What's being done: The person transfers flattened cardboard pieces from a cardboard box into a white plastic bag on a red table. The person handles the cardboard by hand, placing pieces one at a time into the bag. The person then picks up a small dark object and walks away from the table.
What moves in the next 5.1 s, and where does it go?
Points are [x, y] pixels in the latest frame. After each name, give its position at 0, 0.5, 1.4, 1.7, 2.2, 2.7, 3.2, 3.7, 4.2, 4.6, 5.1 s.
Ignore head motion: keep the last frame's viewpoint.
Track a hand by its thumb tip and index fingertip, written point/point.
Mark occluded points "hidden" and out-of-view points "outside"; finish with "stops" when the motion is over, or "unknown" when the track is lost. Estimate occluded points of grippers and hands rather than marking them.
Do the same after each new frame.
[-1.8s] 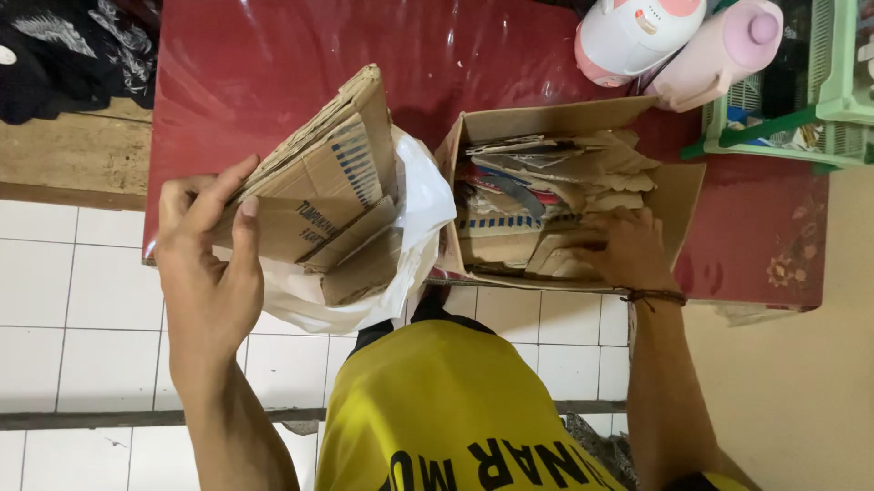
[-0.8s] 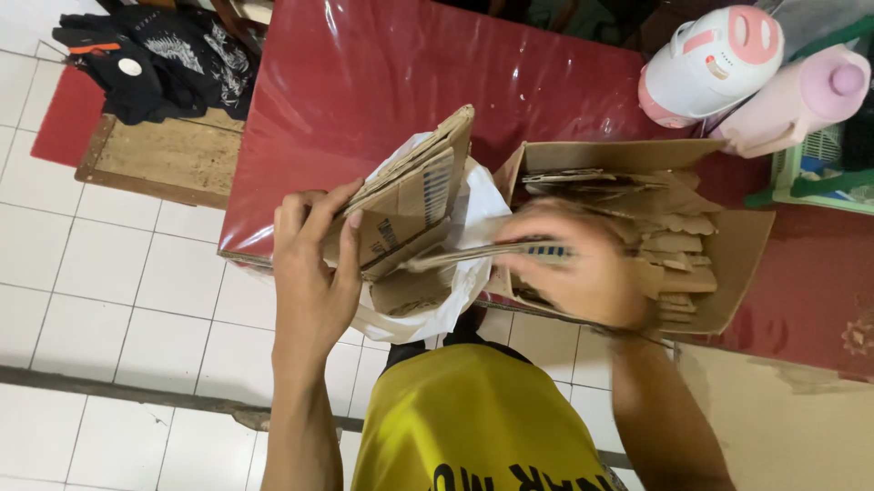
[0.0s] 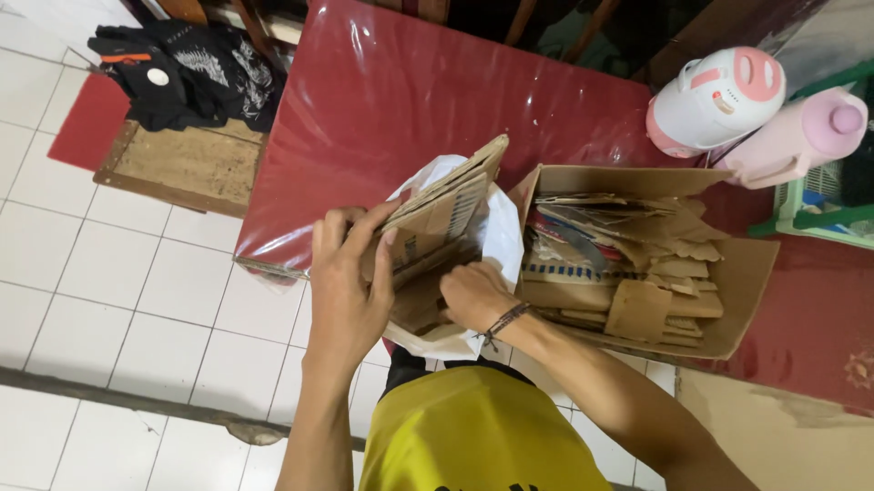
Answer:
cardboard piece with folded flap: [638, 310] [638, 310] [638, 310] [638, 310] [638, 310] [634, 309] [631, 307] [636, 319] [485, 278] [417, 285] [412, 285]
left hand: [391, 234]/[394, 202] [388, 237]/[392, 207] [388, 239]/[393, 208] [384, 234]/[386, 204] [387, 217]/[386, 191] [385, 219]/[381, 193] [383, 224]/[379, 198] [381, 225]/[378, 199] [385, 231]/[383, 203] [381, 234]/[379, 205] [372, 231]/[371, 201]
right hand: [450, 313]/[459, 302] [445, 327]/[429, 291] [451, 260]/[443, 259] [443, 271]/[438, 263] [639, 267]/[660, 252] [615, 300]/[649, 281] [613, 299]/[652, 281] [643, 294]/[667, 278] [531, 281]/[534, 268] [435, 287]/[437, 288] [429, 280]/[427, 273]

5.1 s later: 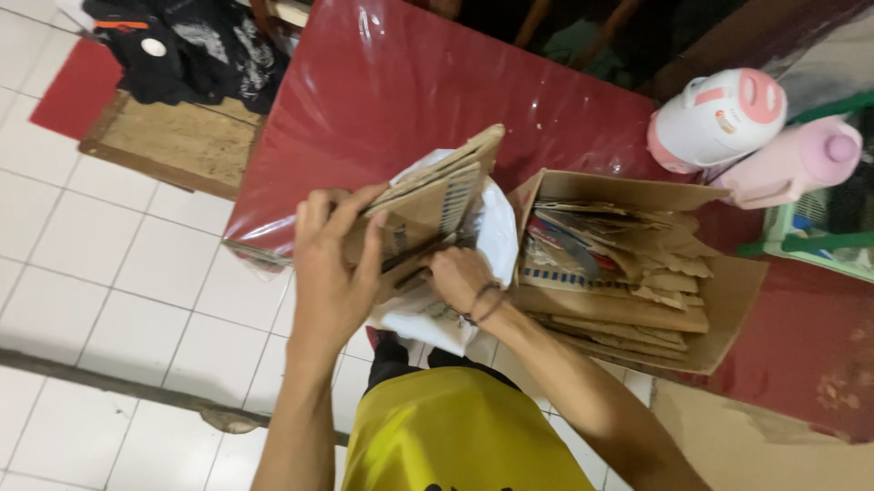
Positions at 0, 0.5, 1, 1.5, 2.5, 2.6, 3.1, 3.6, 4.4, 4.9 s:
torn brown cardboard piece: hidden hidden [605, 252] [611, 262] [644, 264] [667, 265] [438, 268] [407, 292] [418, 285] [418, 285]
right hand: [428, 272]/[426, 265] [568, 270]/[565, 250] [628, 270]/[628, 256] [647, 286]/[655, 264] [674, 284]/[688, 284] [700, 290]/[714, 288] [469, 277]/[466, 256] [420, 281]/[410, 267] [591, 269]/[608, 257] [569, 241]/[587, 209]

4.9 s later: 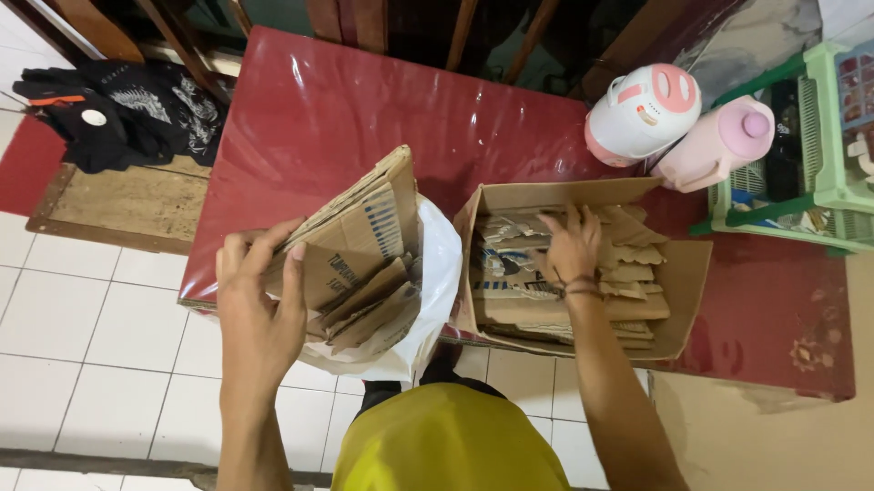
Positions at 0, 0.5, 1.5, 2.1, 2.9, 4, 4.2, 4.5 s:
long folded cardboard panel: [560, 229] [584, 209] [611, 238] [613, 272] [628, 268] [359, 329] [401, 269] [373, 304]
right hand: [525, 251]/[538, 219] [613, 235]/[625, 221] [660, 240]/[673, 242] [640, 268]/[657, 267] [679, 272]/[688, 251] [423, 325]/[412, 315] [481, 272]/[478, 252] [442, 288]/[438, 279]

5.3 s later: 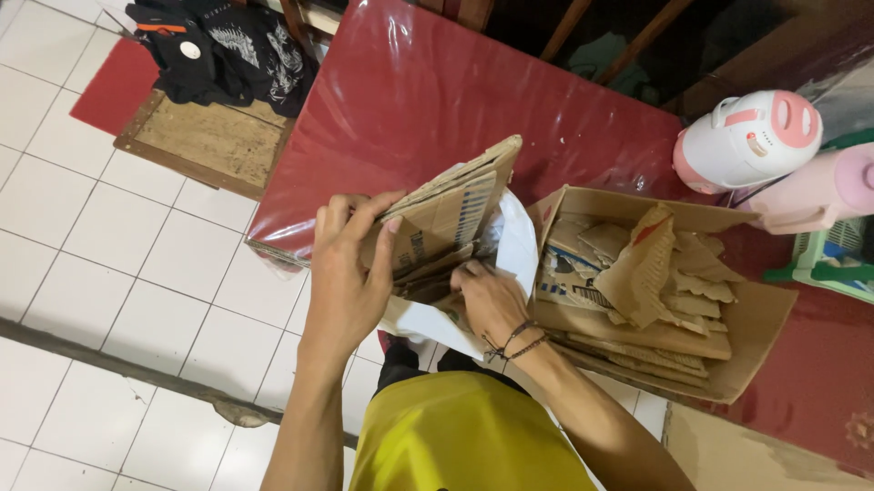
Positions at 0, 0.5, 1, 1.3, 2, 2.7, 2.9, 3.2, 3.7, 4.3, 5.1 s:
torn cardboard scrap with red patch: [639, 266] [639, 266] [639, 266] [639, 266] [639, 266] [639, 266] [639, 266] [637, 265] [663, 268] [430, 272] [439, 284]
right hand: [469, 295]/[459, 285] [460, 284]/[455, 283] [471, 278]/[466, 272] [469, 276]/[467, 268] [450, 344]/[460, 296] [475, 393]/[494, 372] [590, 301]/[607, 285] [643, 257]/[663, 238] [682, 253]/[693, 247] [444, 272]/[435, 265] [464, 276]/[452, 270]

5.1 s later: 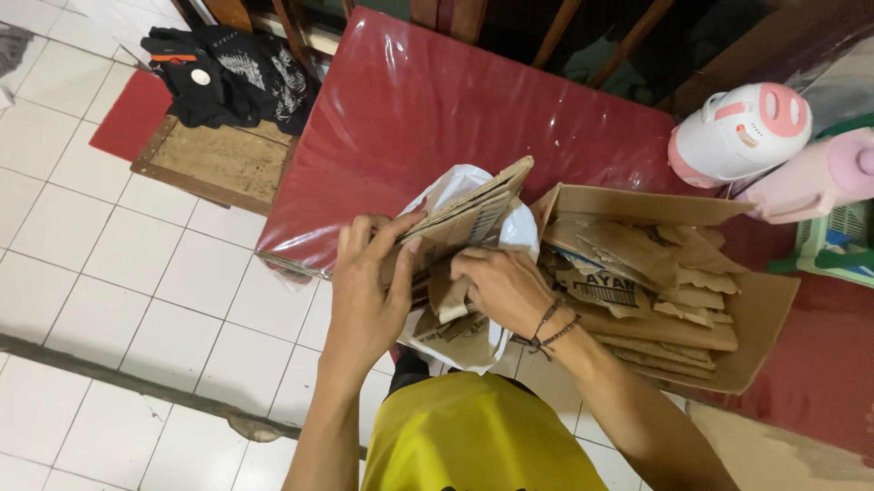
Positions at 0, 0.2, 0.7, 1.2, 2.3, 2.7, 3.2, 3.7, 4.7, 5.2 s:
large folded cardboard stack with blue print: [464, 218] [465, 220] [464, 220] [456, 222] [463, 221] [459, 220] [472, 236] [467, 232] [458, 220] [451, 220]
torn cardboard scrap with red patch: [448, 291] [453, 313] [446, 316] hidden hidden hidden hidden hidden hidden hidden
flat brown cardboard strip: [617, 252] [617, 252] [617, 252] [617, 252] [630, 248] [636, 250] [713, 264] [522, 286] [426, 290] hidden
left hand: [412, 244]/[421, 213] [411, 245]/[420, 215] [412, 241]/[419, 212] [405, 238]/[412, 212] [410, 234]/[413, 208] [406, 235]/[410, 211] [420, 266]/[428, 234] [424, 268]/[430, 237] [423, 253]/[421, 226] [406, 239]/[405, 217]
right hand: [472, 283]/[460, 277] [483, 308]/[470, 307] [460, 293]/[462, 271] [462, 324]/[440, 311] [635, 289]/[637, 271] [665, 278]/[670, 264] [748, 310]/[759, 285] [565, 298]/[536, 271] [426, 284]/[433, 286] [493, 284]/[485, 269]

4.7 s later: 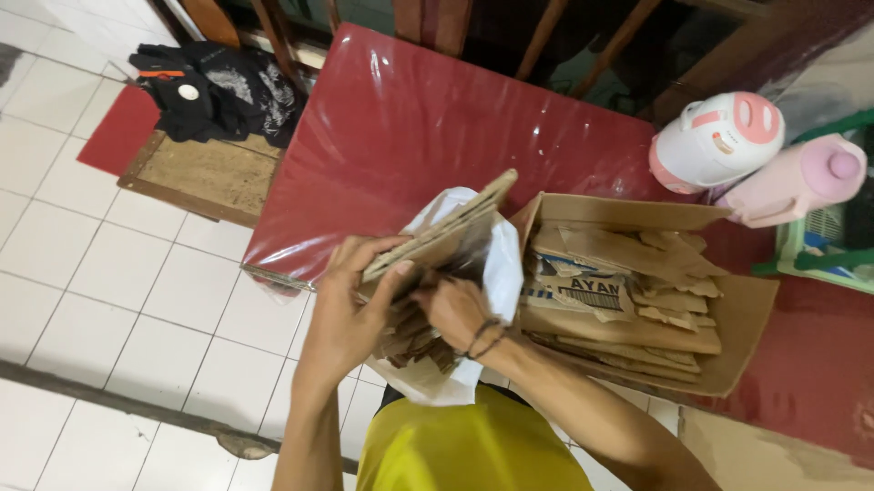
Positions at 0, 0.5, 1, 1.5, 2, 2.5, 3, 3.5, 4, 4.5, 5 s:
large folded cardboard stack with blue print: [442, 235] [437, 235] [438, 231] [431, 232] [428, 232] [451, 242] [441, 242] [428, 238] [422, 235] [419, 236] [429, 240]
ragged tan cardboard piece: hidden [607, 248] [605, 251] [599, 249] [595, 288] [634, 306] [435, 293] [437, 305] [437, 305] [437, 305] hidden
torn cardboard piece printed AYAM: [590, 292] [590, 292] [590, 292] [590, 292] [590, 292] [590, 292] [590, 292] [590, 292] [589, 293] [661, 271] [444, 308]
left hand: [408, 268]/[407, 241] [393, 254]/[391, 232] [401, 250]/[397, 227] [391, 253]/[388, 228] [388, 251]/[383, 232] [415, 274]/[416, 248] [405, 270]/[402, 245] [385, 259]/[381, 236] [381, 252]/[377, 233] [378, 250]/[374, 230] [387, 252]/[380, 232]
right hand: [417, 297]/[425, 299] [482, 296]/[473, 282] [553, 257]/[548, 247] [542, 242]/[542, 233] [632, 270]/[643, 262] [679, 326]/[694, 303] [452, 299]/[451, 291] [462, 316]/[462, 284] [579, 302]/[578, 283] [711, 280]/[720, 266] [477, 306]/[463, 295]

